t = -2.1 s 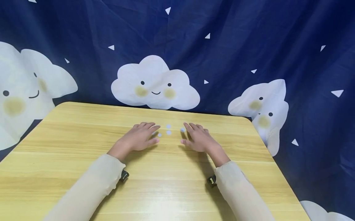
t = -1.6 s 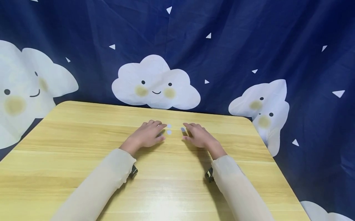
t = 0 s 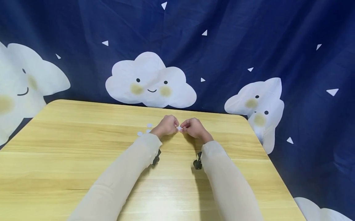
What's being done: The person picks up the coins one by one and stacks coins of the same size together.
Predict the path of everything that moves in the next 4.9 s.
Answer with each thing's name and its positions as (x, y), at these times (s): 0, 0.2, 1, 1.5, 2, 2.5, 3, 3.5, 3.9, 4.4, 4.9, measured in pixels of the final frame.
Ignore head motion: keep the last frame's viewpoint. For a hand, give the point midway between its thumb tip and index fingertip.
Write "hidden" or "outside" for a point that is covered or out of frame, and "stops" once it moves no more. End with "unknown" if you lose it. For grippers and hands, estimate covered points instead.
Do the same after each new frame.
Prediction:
silver coin: (180, 128) (180, 128) (180, 131) (179, 133) (178, 136) (176, 139) (171, 143) (166, 147) (167, 149) stops
left hand: (177, 129) (177, 130) (178, 132) (176, 134) (175, 138) (172, 141) (168, 145) (164, 150) (165, 151) (165, 152) (161, 146)
right hand: (180, 130) (179, 130) (179, 132) (179, 135) (178, 138) (176, 141) (171, 145) (165, 149) (167, 151) stops

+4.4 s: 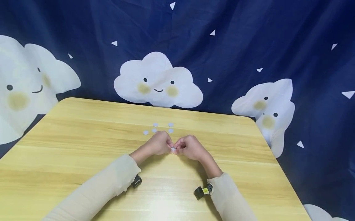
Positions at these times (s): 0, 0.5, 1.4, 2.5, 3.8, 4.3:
left hand: (170, 152) (166, 146) (149, 122) (153, 122) (150, 120) (149, 122)

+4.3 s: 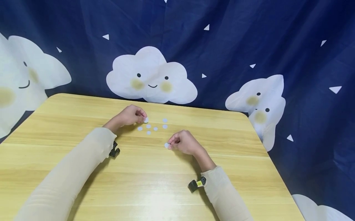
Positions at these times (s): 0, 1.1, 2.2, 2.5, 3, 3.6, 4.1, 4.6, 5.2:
silver coin: (146, 120) (161, 134) (167, 144) (168, 145) stops
left hand: (143, 118) (158, 133) (163, 144) (164, 145) (162, 145) (163, 147) stops

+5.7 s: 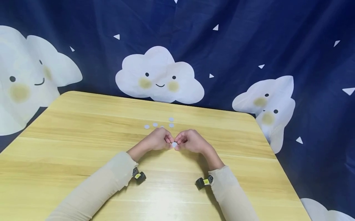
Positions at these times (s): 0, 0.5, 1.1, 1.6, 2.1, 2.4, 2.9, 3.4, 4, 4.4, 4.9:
silver coin: (172, 125) (172, 125) (172, 125) (171, 126) (172, 127) (173, 126) (172, 126) (173, 126) (175, 130) (176, 135) (176, 142)
right hand: (174, 146) (176, 139) (172, 126) (171, 126) (171, 127) (172, 127) (172, 126) (173, 124) (175, 128) (176, 133) (177, 140)

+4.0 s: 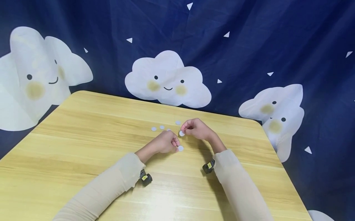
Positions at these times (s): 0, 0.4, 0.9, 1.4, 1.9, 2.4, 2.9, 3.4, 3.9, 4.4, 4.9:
silver coin: (182, 133) (183, 138) (183, 145) (183, 148) stops
right hand: (182, 131) (183, 137) (184, 143) (184, 146) (185, 147) (184, 147) (183, 148) (183, 150) stops

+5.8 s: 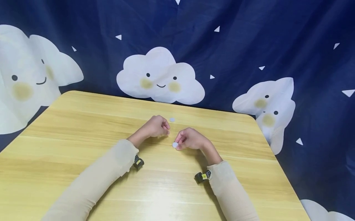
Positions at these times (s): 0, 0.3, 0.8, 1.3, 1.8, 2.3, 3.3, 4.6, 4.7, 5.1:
silver coin: (172, 120) (172, 120) (172, 120) (173, 120) (173, 120) (173, 121) (172, 120) (169, 129) (169, 130) (170, 136)
left hand: (168, 133) (168, 126) (168, 120) (172, 120) (172, 120) (171, 121) (170, 120) (166, 128) (165, 129) (167, 135)

